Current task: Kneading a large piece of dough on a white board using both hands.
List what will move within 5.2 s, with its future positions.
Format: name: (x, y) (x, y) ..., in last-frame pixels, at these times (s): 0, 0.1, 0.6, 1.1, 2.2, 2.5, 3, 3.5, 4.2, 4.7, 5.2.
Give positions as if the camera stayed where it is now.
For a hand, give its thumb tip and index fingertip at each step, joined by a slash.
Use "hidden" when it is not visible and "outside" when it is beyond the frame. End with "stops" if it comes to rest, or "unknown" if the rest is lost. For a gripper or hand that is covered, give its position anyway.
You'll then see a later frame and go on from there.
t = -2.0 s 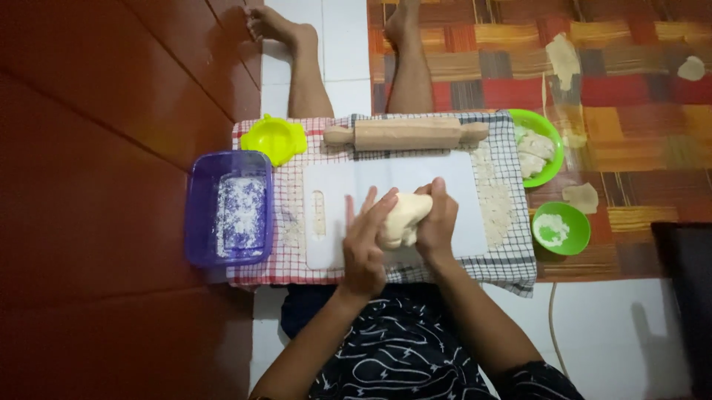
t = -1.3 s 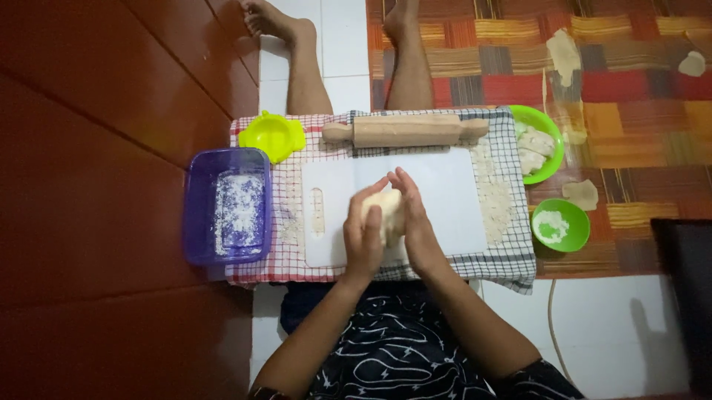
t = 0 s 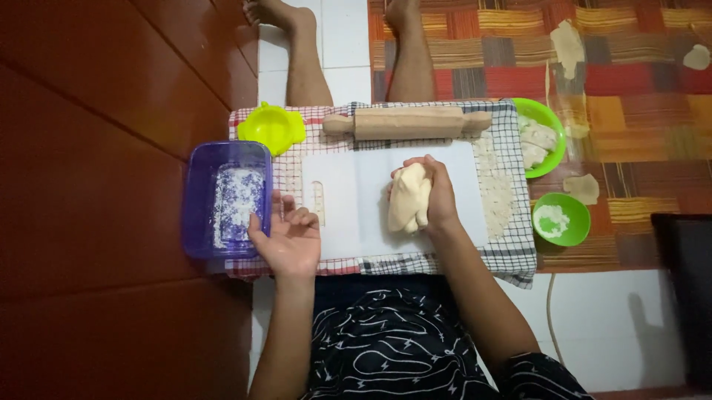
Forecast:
large lump of dough: (408, 198) (406, 200) (412, 197) (412, 198) (398, 189) (372, 192) (373, 190) (371, 190) stops
small green bowl of flour: (561, 220) (561, 220) (561, 220) (561, 220) (561, 220) (561, 220) (564, 222) (563, 254) (549, 256) stops
left hand: (250, 208)/(281, 191) (262, 205)/(286, 193) (329, 216)/(319, 209) (311, 210)/(299, 212) (425, 224)/(385, 169) (372, 192)/(373, 172) (373, 195)/(373, 170) (371, 190)/(370, 170) stops
right hand: (432, 157)/(408, 164) (431, 156)/(407, 164) (427, 159)/(404, 165) (432, 158)/(409, 164) (450, 168)/(407, 156) (559, 150)/(556, 145) (530, 201)/(561, 195) (530, 216)/(529, 205) (527, 194)/(532, 189) (531, 184)/(538, 183) (531, 176)/(541, 176)

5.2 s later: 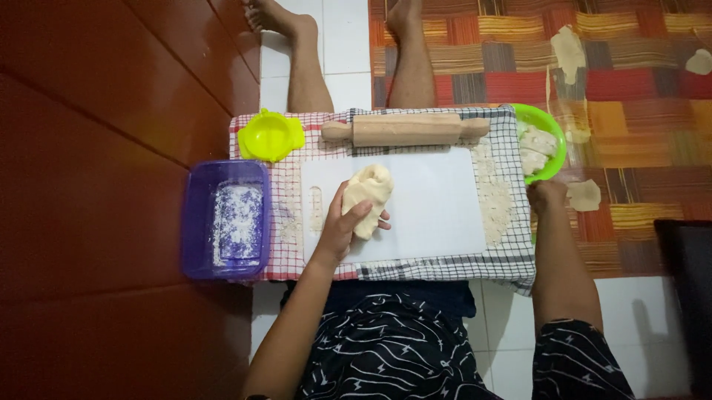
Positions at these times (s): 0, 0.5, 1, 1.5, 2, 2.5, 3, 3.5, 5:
large lump of dough: (367, 200) (365, 197) (371, 202) (379, 192) (377, 195) (370, 206) (370, 211) (373, 213) (383, 211)
larger green bowl of filling: (536, 143) (539, 160) (539, 168) stops
left hand: (368, 200)/(366, 179) (364, 198)/(363, 177) (370, 211)/(365, 181) (400, 218)/(361, 165) (375, 200)/(363, 164) (362, 207)/(369, 168) (372, 198)/(373, 176) (336, 201)/(380, 180) (376, 212)/(377, 160)
right hand: (531, 180)/(542, 180) (545, 195)/(559, 193) (388, 200)/(411, 149) (378, 192)/(382, 166) (398, 192)/(384, 157) (362, 220)/(359, 194) (368, 214)/(359, 195) (366, 216)/(368, 194) (368, 213)/(373, 184)

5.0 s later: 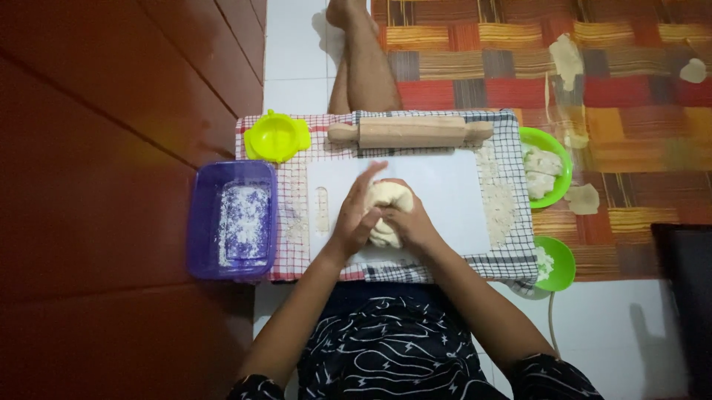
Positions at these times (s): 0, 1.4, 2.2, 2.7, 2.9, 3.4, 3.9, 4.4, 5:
large lump of dough: (388, 212) (381, 199) (376, 199) (378, 201) (381, 202) (379, 204) (376, 199) stops
left hand: (382, 212)/(383, 163) (379, 216)/(373, 164) (378, 206)/(366, 162) (377, 201)/(373, 163) (385, 216)/(380, 167) (374, 201)/(377, 164) (378, 206)/(374, 174) (379, 199)/(372, 168) (385, 195)/(375, 162)
right hand: (373, 214)/(378, 187) (383, 212)/(372, 200) (375, 220)/(369, 197) (393, 197)/(372, 188) (420, 174)/(376, 183) (382, 212)/(372, 179) (378, 219)/(379, 176) (369, 215)/(367, 187) (389, 195)/(369, 185)

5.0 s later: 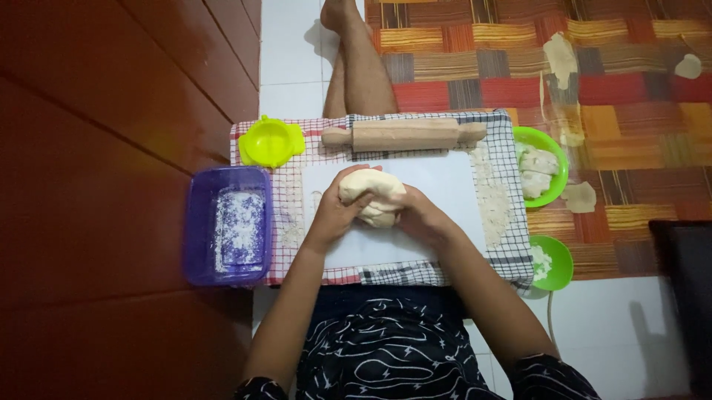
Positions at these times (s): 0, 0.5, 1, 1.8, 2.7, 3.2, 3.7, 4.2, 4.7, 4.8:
large lump of dough: (373, 197) (378, 200) (377, 200) (386, 198) (380, 211) (369, 215) (400, 216) (408, 200) stops
yellow dumpling mold: (270, 142) (270, 142) (270, 142) (270, 142) (270, 142) (270, 142) (270, 142) (270, 142) (286, 140) (287, 137)
left hand: (382, 197)/(371, 164) (385, 207)/(374, 169) (386, 222)/(371, 167) (394, 228)/(380, 169) (375, 199)/(370, 171) (336, 195)/(358, 175) (366, 202)/(378, 190) (293, 232)/(295, 234) (293, 165)/(269, 113) (291, 160)/(271, 117)
right hand: (385, 196)/(366, 187) (375, 196)/(374, 189) (367, 194)/(366, 194) (370, 201)/(376, 190) (390, 197)/(424, 164) (382, 234)/(369, 202) (446, 187)/(405, 184) (420, 199)/(418, 166) (433, 202)/(441, 176) (434, 202)/(442, 177)

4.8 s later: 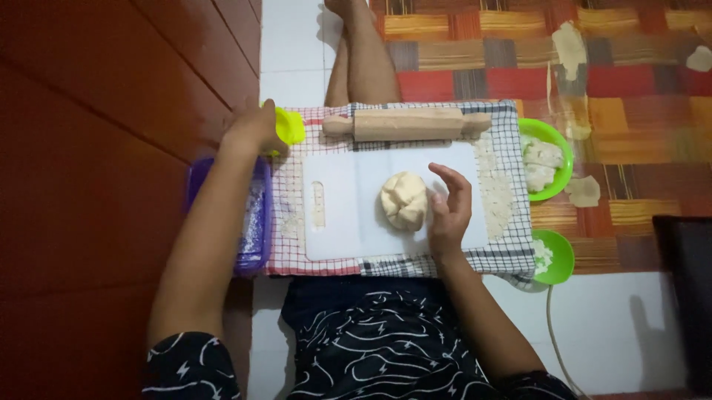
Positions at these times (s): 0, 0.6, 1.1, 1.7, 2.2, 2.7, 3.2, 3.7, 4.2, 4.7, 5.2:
yellow dumpling mold: (283, 127) (353, 184) (355, 202) (354, 203) (368, 229) (376, 228) (373, 224) (367, 213) (365, 221) (283, 128) (274, 116)
left hand: (287, 150)/(267, 105) (377, 204)/(342, 143) (380, 232)/(339, 168) (378, 234)/(332, 166) (379, 268)/(352, 193) (380, 264)/(365, 195) (382, 257)/(364, 190) (382, 248)/(357, 183) (370, 250)/(349, 185) (287, 165)/(259, 81) (267, 147)/(263, 76)
right hand: (434, 196)/(442, 170) (376, 203)/(390, 151) (386, 203)/(384, 164) (385, 204)/(380, 167) (367, 200)/(364, 184) (356, 209)/(370, 190) (341, 221)/(368, 186) (341, 236)/(360, 186) (359, 257)/(355, 185) (428, 189)/(396, 147) (406, 197)/(424, 135)

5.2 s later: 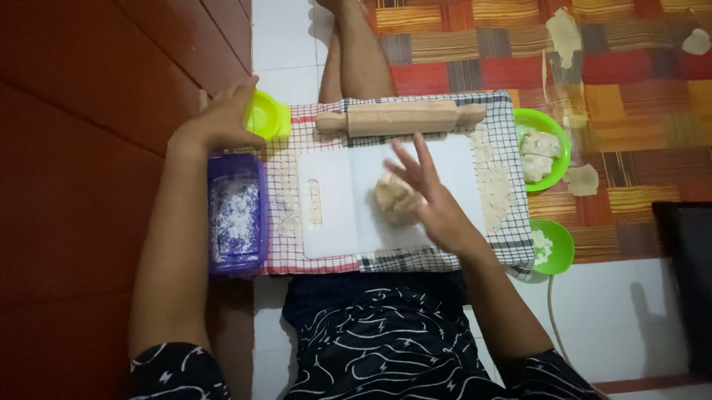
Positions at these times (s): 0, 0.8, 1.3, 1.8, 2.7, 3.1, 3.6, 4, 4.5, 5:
left hand: (260, 148)/(253, 77) (257, 163)/(257, 99) (284, 152)/(275, 98) (278, 229)/(229, 190) (240, 233)/(220, 231) (242, 238)/(223, 238) (239, 234)/(234, 239) (245, 231)/(236, 234) (236, 228)/(230, 234) (227, 232)/(228, 232)
right hand: (399, 194)/(416, 131) (436, 196)/(448, 134) (420, 190)/(411, 184) (413, 185)/(412, 183) (418, 174)/(409, 161) stops

